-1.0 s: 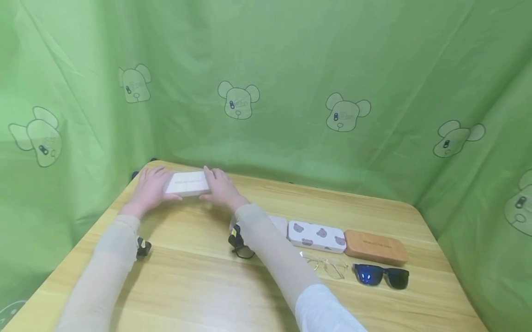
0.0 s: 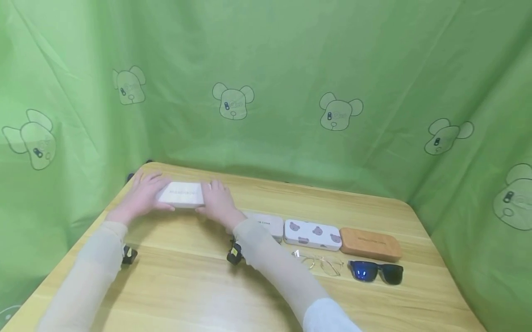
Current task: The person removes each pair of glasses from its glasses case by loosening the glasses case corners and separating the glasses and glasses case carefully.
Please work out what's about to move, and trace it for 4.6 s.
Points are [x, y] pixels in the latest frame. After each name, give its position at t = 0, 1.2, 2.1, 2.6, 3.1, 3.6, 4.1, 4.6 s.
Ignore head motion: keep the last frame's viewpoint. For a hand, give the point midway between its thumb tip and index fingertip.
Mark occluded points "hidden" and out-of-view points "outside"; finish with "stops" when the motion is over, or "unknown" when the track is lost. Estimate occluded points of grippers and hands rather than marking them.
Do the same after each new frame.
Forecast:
white glasses case with pink lining: [180, 195] [194, 212] [201, 216] stops
left hand: [187, 194] [198, 208] [204, 212] [205, 212] [201, 210] stops
right hand: [214, 196] [223, 213] [229, 219] [228, 219] [219, 219] stops

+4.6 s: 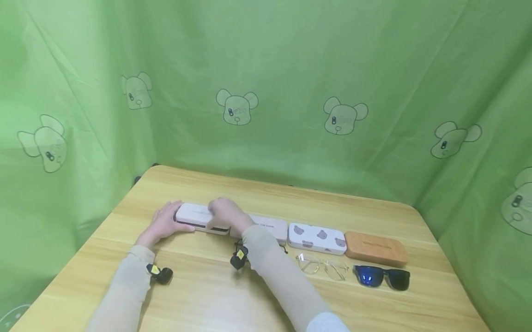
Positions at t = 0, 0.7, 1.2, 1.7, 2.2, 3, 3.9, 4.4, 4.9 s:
right hand: [223, 221] [222, 211] [224, 209] [224, 208] [225, 204] [229, 196] [220, 198] [215, 209] [215, 213]

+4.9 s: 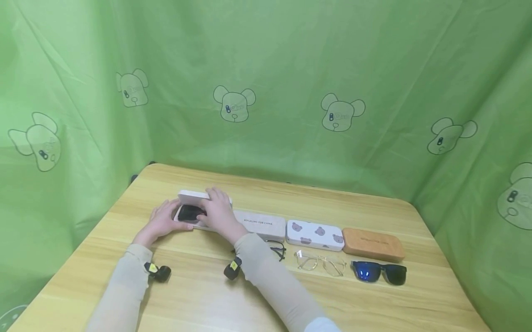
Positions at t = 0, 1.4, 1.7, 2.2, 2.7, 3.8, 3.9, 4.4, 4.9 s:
black sunglasses: [201, 215] [202, 216] [202, 216] [201, 215] [201, 214] [202, 214] [203, 215] [202, 220] [201, 228]
right hand: [213, 211] [218, 212] [219, 213] [218, 213] [216, 212] [218, 214] [219, 215] [218, 219] [218, 227]

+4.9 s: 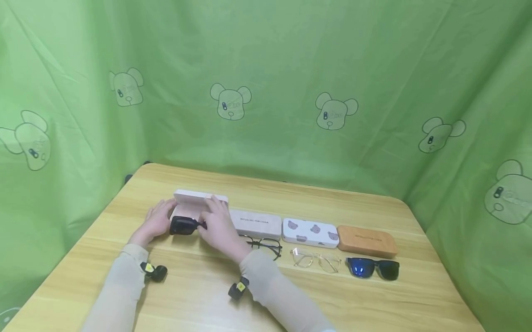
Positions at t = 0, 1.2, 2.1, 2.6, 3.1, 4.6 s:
black sunglasses: [197, 227] [198, 241] stops
right hand: [214, 226] [214, 237] [215, 240] [214, 239] [215, 233] [217, 205]

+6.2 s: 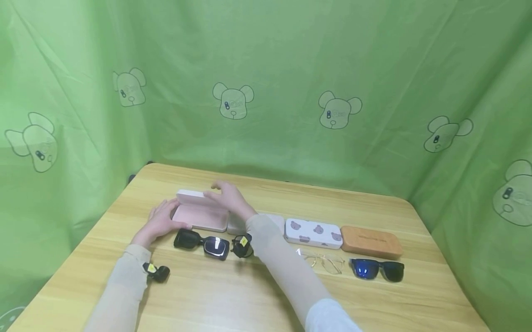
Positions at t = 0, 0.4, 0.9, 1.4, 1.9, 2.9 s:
right hand: [222, 188] [222, 192] [222, 195] [221, 196] [220, 200] [217, 210]

